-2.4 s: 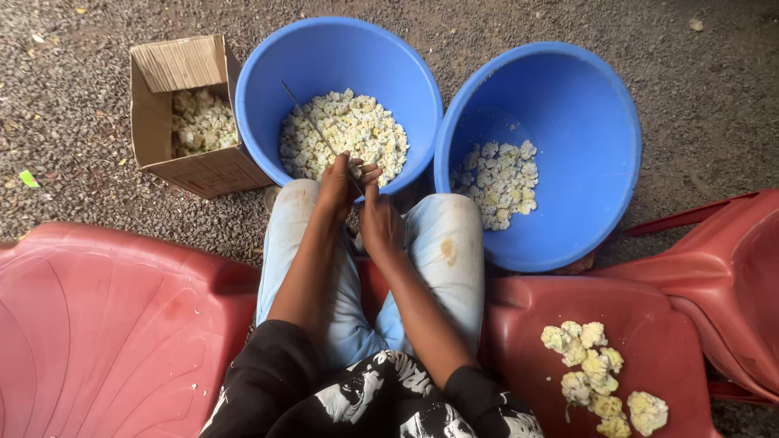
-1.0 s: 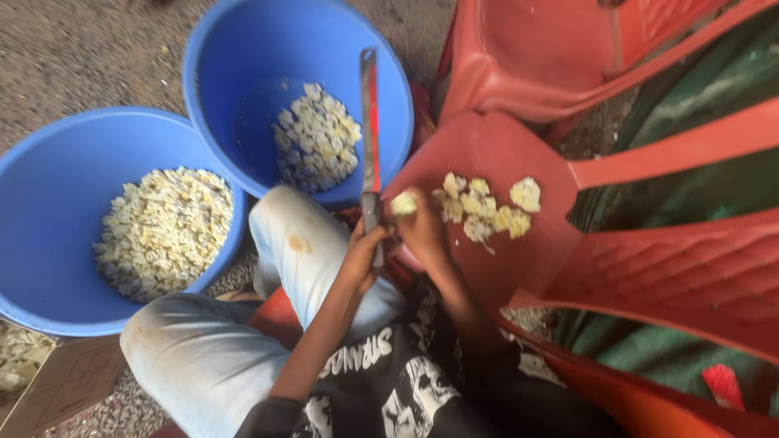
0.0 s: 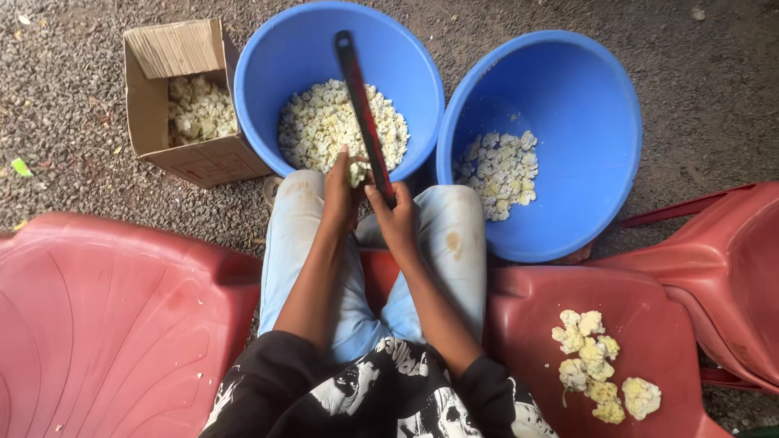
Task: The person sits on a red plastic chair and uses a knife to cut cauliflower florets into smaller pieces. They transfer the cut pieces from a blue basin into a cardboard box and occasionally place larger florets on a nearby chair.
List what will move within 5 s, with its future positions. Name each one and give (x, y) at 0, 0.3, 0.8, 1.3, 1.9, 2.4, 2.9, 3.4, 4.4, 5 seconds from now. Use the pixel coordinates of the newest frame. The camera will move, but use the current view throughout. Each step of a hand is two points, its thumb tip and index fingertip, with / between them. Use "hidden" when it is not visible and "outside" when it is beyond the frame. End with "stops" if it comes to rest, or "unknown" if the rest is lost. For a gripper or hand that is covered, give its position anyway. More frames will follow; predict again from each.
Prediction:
long knife with red and black blade: (369, 131) (379, 137) (363, 138) (354, 142) (221, 40) (390, 156) (364, 155) (338, 148) (339, 148) (376, 142)
cauliflower floret: (358, 172) (372, 179) (366, 185) (367, 190) (350, 178) (352, 174) (349, 173) (358, 174) (347, 158) (360, 165)
left hand: (342, 154)/(363, 159) (347, 156)/(376, 174) (335, 160)/(376, 171) (336, 157)/(374, 177) (342, 170)/(355, 162) (328, 151)/(353, 159) (320, 145)/(351, 159) (358, 150)/(359, 161) (325, 143)/(350, 147) (353, 149)/(358, 149)
right hand: (370, 192)/(379, 197) (372, 190)/(390, 188) (372, 188)/(377, 173) (381, 190)/(378, 181) (230, 2)/(215, 61) (378, 198)/(382, 200) (369, 209)/(381, 185) (363, 214)/(371, 179) (354, 205)/(363, 190) (362, 204)/(369, 190)

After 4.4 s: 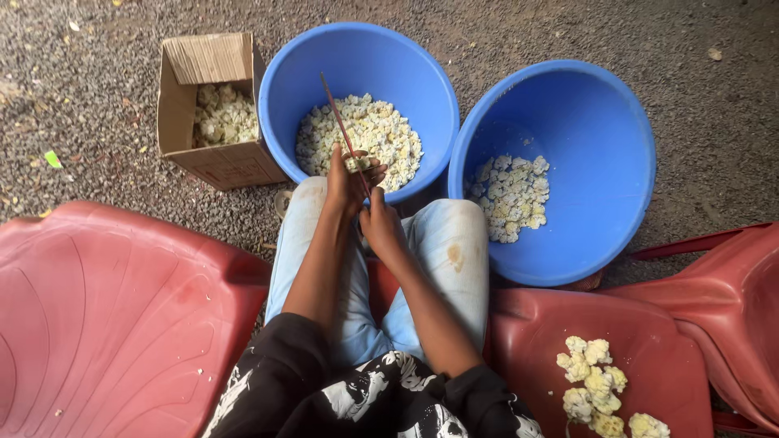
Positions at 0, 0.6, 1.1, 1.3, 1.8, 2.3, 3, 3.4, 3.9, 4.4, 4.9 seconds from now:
long knife with red and black blade: (352, 152) (388, 149) (419, 146) (542, 204) (581, 320) (635, 343) (446, 157) (386, 160) (357, 163) (349, 162) (361, 157)
cauliflower floret: (576, 369) (576, 369) (576, 369) (576, 369) (576, 355) (563, 328) (393, 191) (373, 193) (361, 191) (365, 189) (373, 185)
left hand: (339, 147)/(363, 152) (366, 154)/(370, 155) (370, 178)/(356, 153) (393, 183)/(384, 162) (569, 355)/(569, 345) (575, 326)/(583, 329) (373, 172)/(402, 180) (358, 178)/(376, 179) (338, 172)/(365, 174) (336, 168)/(365, 181) (343, 164)/(374, 175)
right hand: (363, 208)/(372, 195) (370, 208)/(378, 195) (400, 208)/(411, 198) (495, 253)/(507, 244) (558, 360)/(597, 365) (593, 349)/(577, 346) (424, 207)/(421, 201) (364, 206)/(382, 208) (361, 206)/(374, 188) (366, 204)/(371, 214) (369, 194)/(371, 217)

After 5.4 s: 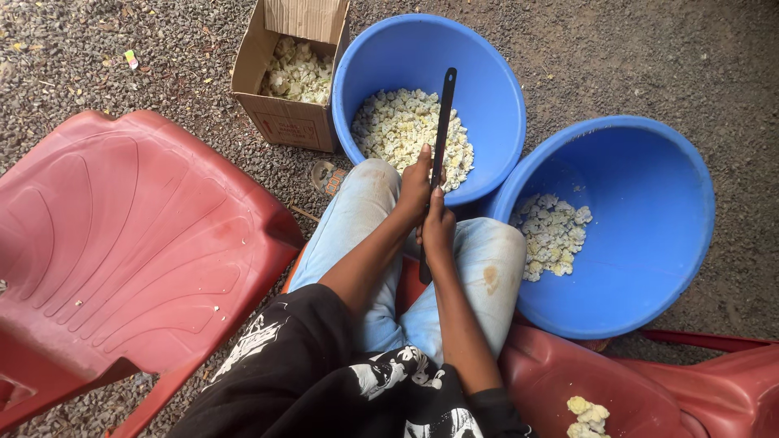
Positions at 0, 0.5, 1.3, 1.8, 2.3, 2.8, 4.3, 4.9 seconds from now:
long knife with red and black blade: (437, 173) (460, 134) (491, 211) (448, 159) (441, 154) (441, 150) (437, 162) (605, 248)
cauliflower floret: (432, 178) (423, 171) (407, 153) (443, 166) (447, 167) (442, 171) (439, 173) hidden
left hand: (421, 148)/(440, 177) (396, 151)/(426, 157) (421, 145)/(408, 142) (429, 133)/(446, 153) (449, 151)/(456, 158) (452, 149)/(450, 163) (437, 139)/(445, 155) (517, 226)/(515, 232)
right hand: (440, 192)/(420, 219) (471, 177)/(439, 202) (495, 213)/(467, 218) (444, 213)/(452, 194) (441, 215)/(452, 191) (444, 211)/(454, 187) (439, 212)/(452, 206) (567, 256)/(557, 244)

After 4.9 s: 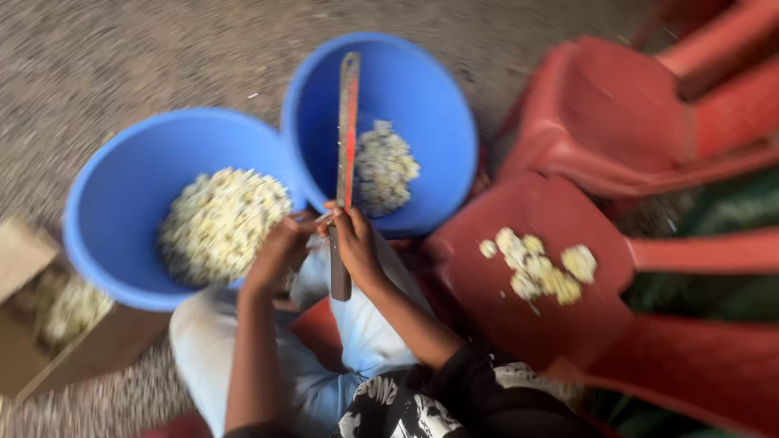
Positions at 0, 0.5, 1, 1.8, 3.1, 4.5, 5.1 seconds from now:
long knife with red and black blade: (346, 176) (444, 240) (438, 239) (216, 181) (148, 216) (156, 232) (153, 236)
cauliflower floret: (538, 268) (538, 268) (538, 276) (247, 235) (144, 224) (168, 229) (161, 231)
left hand: (287, 225)/(307, 220) (437, 297)/(438, 282) (432, 294)/(437, 274) (248, 229)/(250, 216) (165, 216)/(167, 216) (161, 227)/(177, 222) (160, 228)/(175, 223)
right hand: (331, 209)/(321, 206) (488, 260)/(512, 251) (525, 264)/(547, 256) (244, 211)/(247, 200) (201, 256)/(202, 238) (204, 257)/(207, 234) (221, 265)/(223, 250)

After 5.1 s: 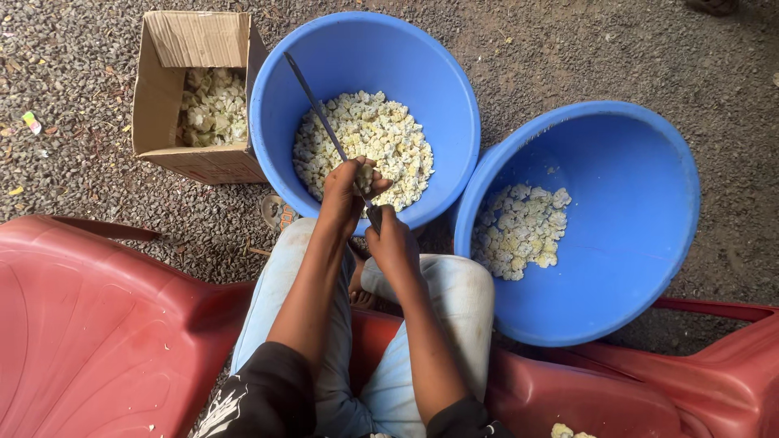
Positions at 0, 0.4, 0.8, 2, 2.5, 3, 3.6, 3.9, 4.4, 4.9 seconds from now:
long knife with red and black blade: (342, 153) (352, 154) (435, 122) (387, 148) (365, 146) (366, 152) (398, 142) (362, 151) (359, 154) (362, 163)
cauliflower floret: (364, 178) (357, 180) (388, 186) (380, 191) (372, 172) (362, 180) (359, 183) (363, 172) (359, 174) (364, 187)
left hand: (358, 161)/(371, 163) (342, 148)/(369, 155) (383, 175)/(391, 175) (376, 166)/(392, 174) (368, 163)/(375, 157) (369, 162)/(374, 173) (349, 161)/(358, 160) (343, 152)/(369, 161) (372, 158)/(377, 169) (363, 158)/(376, 174)
right hand: (371, 228)/(382, 215) (385, 208)/(401, 180) (405, 195)/(415, 186) (376, 218)/(393, 210) (378, 218)/(390, 213) (391, 213)/(399, 205) (385, 206)/(395, 202) (368, 220)/(382, 214) (365, 221)/(381, 209) (392, 211)/(405, 199)

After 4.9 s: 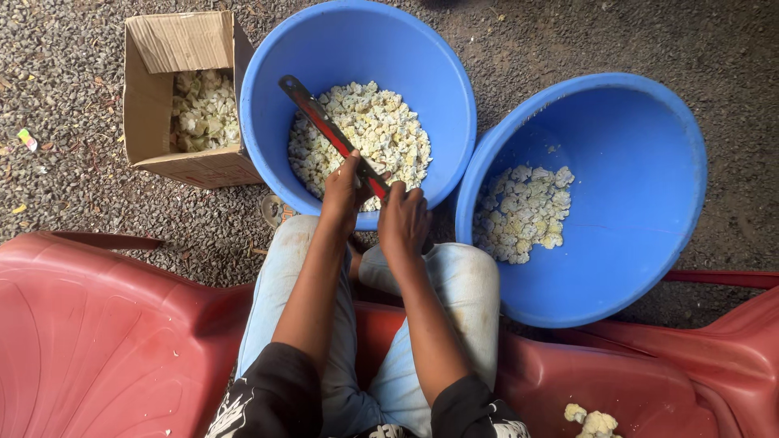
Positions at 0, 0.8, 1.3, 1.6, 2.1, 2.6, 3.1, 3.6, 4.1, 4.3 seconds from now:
long knife with red and black blade: (353, 156) (353, 152) (342, 152) (341, 158) (388, 146) (444, 131) (419, 138) (420, 144) (411, 146) (400, 144)
cauliflower floret: (357, 180) (359, 174) (356, 176) (366, 180) (374, 172) (391, 177) (393, 176) (390, 178) (389, 178) (382, 177)
left hand: (354, 151)/(368, 166) (368, 160)/(375, 161) (363, 166)/(369, 170) (355, 162)/(371, 168) (364, 159)/(376, 163) (383, 174)/(393, 168) (385, 178)/(395, 168) stops
right hand: (386, 203)/(398, 191) (362, 219)/(378, 209) (359, 217)/(375, 192) (368, 211)/(382, 194) (381, 199)/(392, 192) (408, 183)/(425, 172) (403, 181)/(404, 187) (408, 177)/(402, 187) (404, 178)/(395, 193) (400, 186)/(392, 208)

